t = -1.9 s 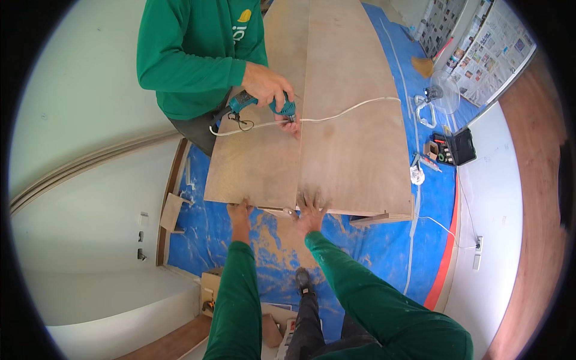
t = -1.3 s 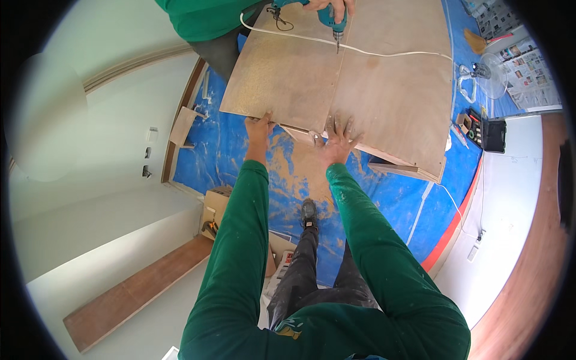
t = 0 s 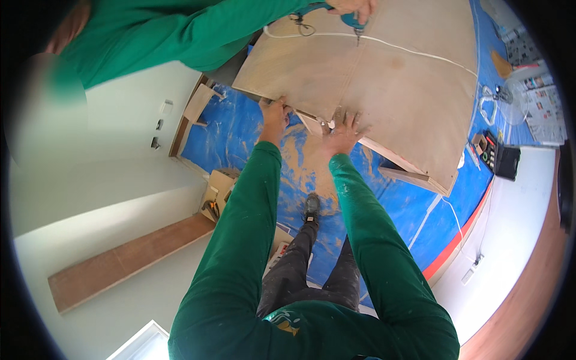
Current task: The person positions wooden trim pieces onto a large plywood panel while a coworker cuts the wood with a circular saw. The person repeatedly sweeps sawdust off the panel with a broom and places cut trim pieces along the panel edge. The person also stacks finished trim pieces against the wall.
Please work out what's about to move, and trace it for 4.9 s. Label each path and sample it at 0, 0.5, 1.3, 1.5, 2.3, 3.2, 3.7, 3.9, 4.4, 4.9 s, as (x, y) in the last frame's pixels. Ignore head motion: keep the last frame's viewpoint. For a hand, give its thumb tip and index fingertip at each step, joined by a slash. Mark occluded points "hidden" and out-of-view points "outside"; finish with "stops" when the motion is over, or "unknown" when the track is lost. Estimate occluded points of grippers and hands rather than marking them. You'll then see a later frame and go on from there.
right hand: (323, 120)/(340, 108) (321, 121)/(340, 108) (319, 119)/(337, 104) (319, 120)/(337, 104) (319, 121)/(335, 104) (396, 20)/(403, 14) (330, 125)/(339, 99) (324, 122)/(336, 97) stops

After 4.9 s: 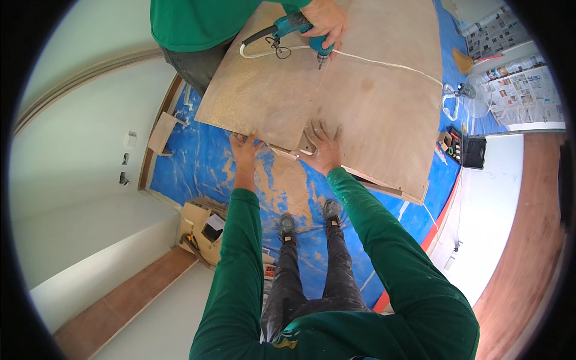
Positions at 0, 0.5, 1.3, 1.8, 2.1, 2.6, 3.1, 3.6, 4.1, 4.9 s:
left hand: (255, 129)/(244, 127) (254, 131)/(241, 126) (252, 130)/(239, 125) (241, 145)/(236, 147) (245, 255)/(239, 240) (258, 268)/(249, 268) (261, 281)/(259, 281) (258, 243)/(260, 243) (310, 257)/(309, 263) (405, 202)/(403, 192)
right hand: (295, 153)/(308, 128) (297, 154)/(307, 129) (300, 157)/(309, 135) (343, 255)/(345, 245) (353, 264)/(359, 256) (378, 226)/(374, 222) (355, 241)/(349, 234) (382, 275)/(379, 268) (397, 280)/(393, 275) (421, 276)/(419, 271)

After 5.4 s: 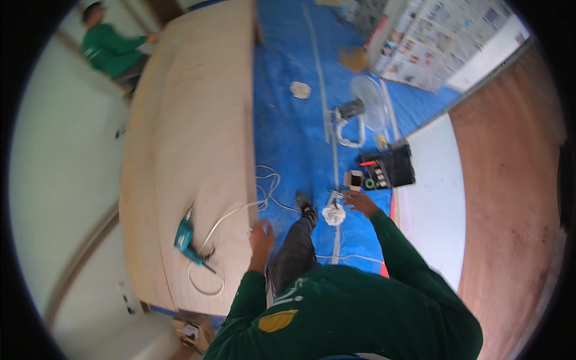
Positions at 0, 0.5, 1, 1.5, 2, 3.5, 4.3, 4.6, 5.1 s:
straw broom with red handle: (365, 51) (365, 51) (365, 45) (364, 57) outside (152, 143) (162, 279) (169, 297) (115, 206)
left hand: (272, 223)/(268, 219) (239, 101)/(224, 96) (237, 88)/(224, 86) (243, 107)/(223, 108) (253, 109)/(236, 117) (352, 145)/(351, 155) (379, 143)/(380, 153) (373, 154)/(374, 163) (349, 198)/(353, 190)
right hand: (346, 200)/(344, 198) (366, 102)/(365, 101) (386, 31)/(385, 28) (381, 57)/(384, 58) (298, 1)/(300, 2) (189, 101)/(184, 107) (187, 251)/(181, 252) (188, 269)/(185, 270) (161, 152)/(154, 156)

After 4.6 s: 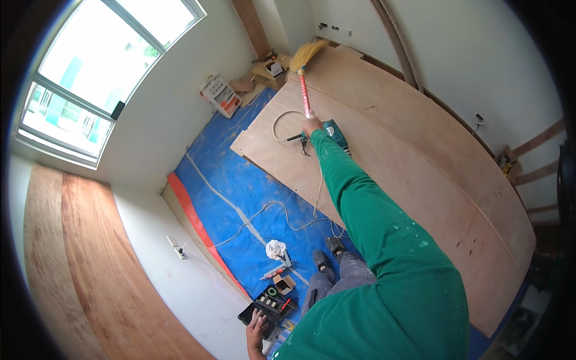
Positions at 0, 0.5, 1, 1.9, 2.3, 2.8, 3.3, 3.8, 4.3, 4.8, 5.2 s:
straw broom with red handle: (302, 79) (395, 81) (520, 240) (385, 107) (314, 73) (400, 106) (501, 267) (429, 178) (322, 93) (360, 76) (296, 82)
left hand: (261, 318)/(260, 312) (256, 277)/(262, 283) (276, 274)/(271, 281) (254, 292)/(259, 302) (234, 301)/(245, 309) (251, 266)/(255, 278) (286, 259)/(282, 270) (262, 288)/(266, 301) (233, 290)/(248, 300) (226, 293)/(244, 304) (202, 260)/(218, 266)
right hand: (306, 120)/(309, 115) (409, 175)/(413, 164) (500, 272)/(497, 271) (392, 163)/(394, 157) (318, 112)/(321, 108) (409, 215)/(414, 200) (472, 314)/(474, 310) (426, 259)/(432, 248) (318, 143)/(323, 134) (339, 118)/(338, 119) (299, 120)/(304, 113)

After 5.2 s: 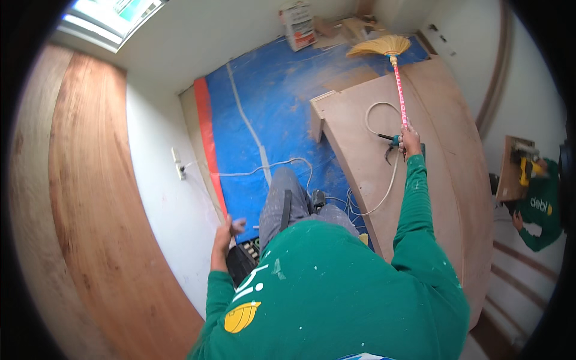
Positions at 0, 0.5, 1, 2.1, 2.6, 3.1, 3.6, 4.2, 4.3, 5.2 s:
straw broom with red handle: (395, 68) (324, 76) (250, 49) (256, 32) (301, 49) stops
left hand: (228, 216)/(243, 226) (243, 148)/(244, 144) (253, 55)/(253, 54) (260, 20)/(259, 28) (344, 40)/(346, 40) (393, 81)/(403, 87) (421, 105)/(430, 112) (420, 108)/(429, 117) stops
right hand: (402, 126)/(406, 119) (318, 116)/(327, 109) (246, 41)/(244, 55) (287, 97)/(290, 107) (308, 139)/(303, 144) (327, 145)/(318, 153) (335, 139)/(322, 145) (328, 146)/(317, 152) (329, 147)/(318, 154) (326, 152)/(316, 155)

